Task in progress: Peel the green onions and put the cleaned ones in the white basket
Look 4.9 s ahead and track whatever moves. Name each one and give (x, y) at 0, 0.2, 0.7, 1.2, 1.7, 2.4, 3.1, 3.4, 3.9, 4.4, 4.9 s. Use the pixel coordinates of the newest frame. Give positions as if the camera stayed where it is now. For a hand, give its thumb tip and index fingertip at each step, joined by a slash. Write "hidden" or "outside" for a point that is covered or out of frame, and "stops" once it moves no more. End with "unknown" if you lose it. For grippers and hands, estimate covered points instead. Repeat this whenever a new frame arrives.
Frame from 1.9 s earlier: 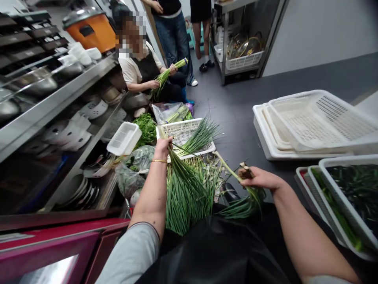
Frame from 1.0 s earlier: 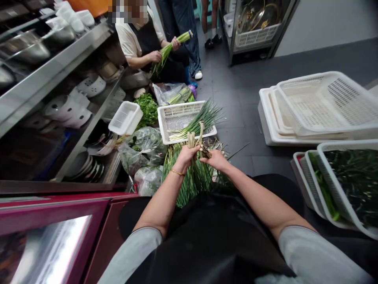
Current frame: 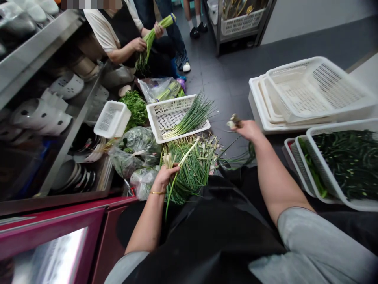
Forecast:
bunch of peeled green onions: (174, 175) (178, 175) (188, 166) (174, 170) (194, 165) (187, 162) (191, 163) (187, 169) (184, 173) (189, 172) (189, 172)
handful of unpeeled green onions: (248, 139) (224, 148) (234, 145) (232, 140) (213, 148) (198, 149) (205, 154) (230, 142) (250, 129) (215, 146) (212, 152)
left hand: (182, 168)/(180, 165) (187, 169)/(185, 166) (198, 152)/(197, 155) (183, 153)/(182, 154) (205, 151)/(204, 148) (197, 146)/(192, 145) (199, 149)/(195, 147) (196, 156)/(193, 152) (191, 165)/(189, 161) (197, 165)/(194, 162) unknown
right hand: (231, 127)/(234, 128) (209, 140)/(210, 137) (217, 134)/(218, 136) (214, 130)/(214, 134) (208, 131)/(200, 130) (195, 155)/(194, 152) (196, 152)/(203, 156) (215, 133)/(220, 138) (250, 112)/(250, 118) (203, 141)/(206, 144) (203, 146)/(202, 147)

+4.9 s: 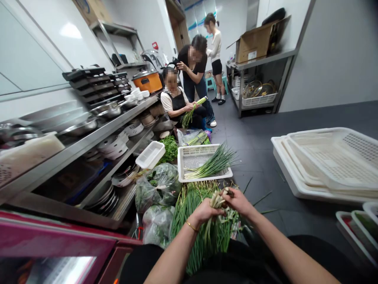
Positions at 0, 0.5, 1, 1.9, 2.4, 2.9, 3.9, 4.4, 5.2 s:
bunch of peeled green onions: (208, 220) (209, 220) (210, 221) (197, 222) (205, 221) (207, 221) (206, 220) (202, 216) (161, 204)
handful of unpeeled green onions: (233, 201) (233, 207) (254, 190) (273, 180) hidden hidden hidden hidden hidden
right hand: (224, 193)/(223, 193) (226, 185)/(231, 190) (250, 170)/(243, 173) (261, 168)/(261, 171) (216, 191)/(218, 195) (234, 192)/(239, 190) (221, 193)/(220, 189) (193, 180)/(190, 178) (197, 189)/(200, 191)

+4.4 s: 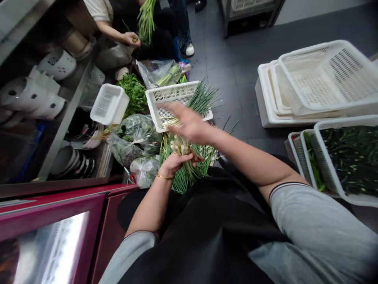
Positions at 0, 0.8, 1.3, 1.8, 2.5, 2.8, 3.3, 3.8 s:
bunch of peeled green onions: (184, 164) (138, 160) (149, 161) (178, 171) (178, 175) (183, 174) (179, 175) (181, 178)
single green onion: hidden hidden (187, 135) (187, 154) (190, 151) (194, 152) hidden hidden
left hand: (194, 158)/(195, 162) (138, 150)/(142, 152) (154, 148)/(157, 151) (189, 155)/(189, 156) (189, 159)/(187, 159) (191, 160)/(190, 161) (191, 163)/(188, 165) (196, 166)/(193, 163)
right hand: (166, 129)/(164, 128) (179, 136)/(183, 137) (180, 127)/(185, 130) (181, 147)/(186, 143) (201, 148)/(201, 139) (189, 151)/(196, 155) (224, 115)/(225, 120) (183, 161)/(190, 160)

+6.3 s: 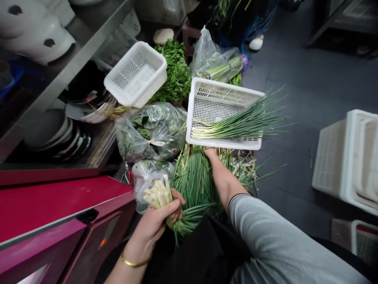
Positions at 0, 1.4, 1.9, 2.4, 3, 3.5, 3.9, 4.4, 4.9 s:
bunch of peeled green onions: (172, 215) outside outside outside outside outside (196, 240) (197, 224) outside
handful of unpeeled green onions: (208, 162) outside outside outside outside (343, 241) (259, 198) (256, 187) outside
left hand: (180, 201)/(182, 203) outside outside/(267, 264) outside/(261, 272) outside/(245, 247) (212, 264)/(206, 247) (201, 222)/(200, 218) (205, 209)/(203, 206) outside/(282, 268)
right hand: (204, 151)/(208, 151) outside outside outside/(282, 282) outside/(279, 278) (332, 209)/(322, 208) (260, 184)/(262, 184) (251, 178)/(253, 177) outside/(281, 250)

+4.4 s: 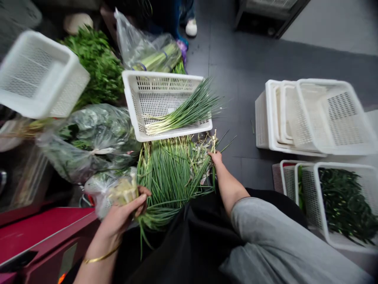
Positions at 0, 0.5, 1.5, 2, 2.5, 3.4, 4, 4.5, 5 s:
bunch of peeled green onions: (141, 210) (185, 250) (171, 283) (183, 268) outside (163, 282) outside (156, 270) (154, 256)
handful of unpeeled green onions: (213, 159) (223, 220) outside (232, 259) (271, 274) (201, 243) (223, 247) outside (328, 240)
left hand: (146, 194)/(148, 193) (208, 237)/(201, 212) (187, 278)/(181, 250) (208, 259)/(194, 236) outside/(188, 253) (177, 268)/(173, 234) (192, 276)/(185, 246) (177, 252)/(173, 237) (172, 241)/(167, 230)
right hand: (208, 153)/(210, 152) (203, 229)/(199, 199) unknown

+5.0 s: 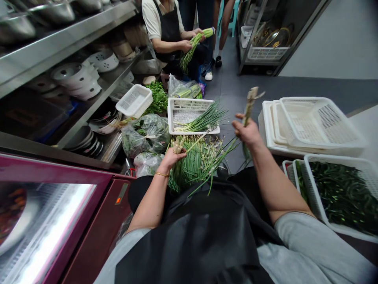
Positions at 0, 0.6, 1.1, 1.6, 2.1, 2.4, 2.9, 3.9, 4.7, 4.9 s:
bunch of peeled green onions: (178, 162) (196, 160) (198, 160) (188, 157) (200, 156) (199, 158) (197, 164) (197, 164) (192, 157) (195, 158)
handful of unpeeled green onions: (244, 133) (211, 145) (214, 145) (238, 140) (222, 139) (221, 138) (228, 144) (219, 137) (227, 133) (215, 139)
left hand: (187, 155)/(185, 153) (206, 155)/(203, 154) (206, 154)/(201, 155) (195, 147)/(193, 151) (211, 148)/(209, 145) (210, 150)/(205, 148) (207, 157)/(202, 158) (207, 160)/(205, 158) (203, 147)/(201, 147) (205, 148)/(203, 146)
right hand: (227, 124)/(229, 121) (200, 143)/(205, 149) (202, 142)/(209, 148) (226, 134)/(227, 135) (209, 135)/(210, 138) (210, 135)/(213, 135) (219, 139)/(220, 132) (212, 135)/(216, 131) (220, 132)/(221, 126) (207, 138)/(209, 140)

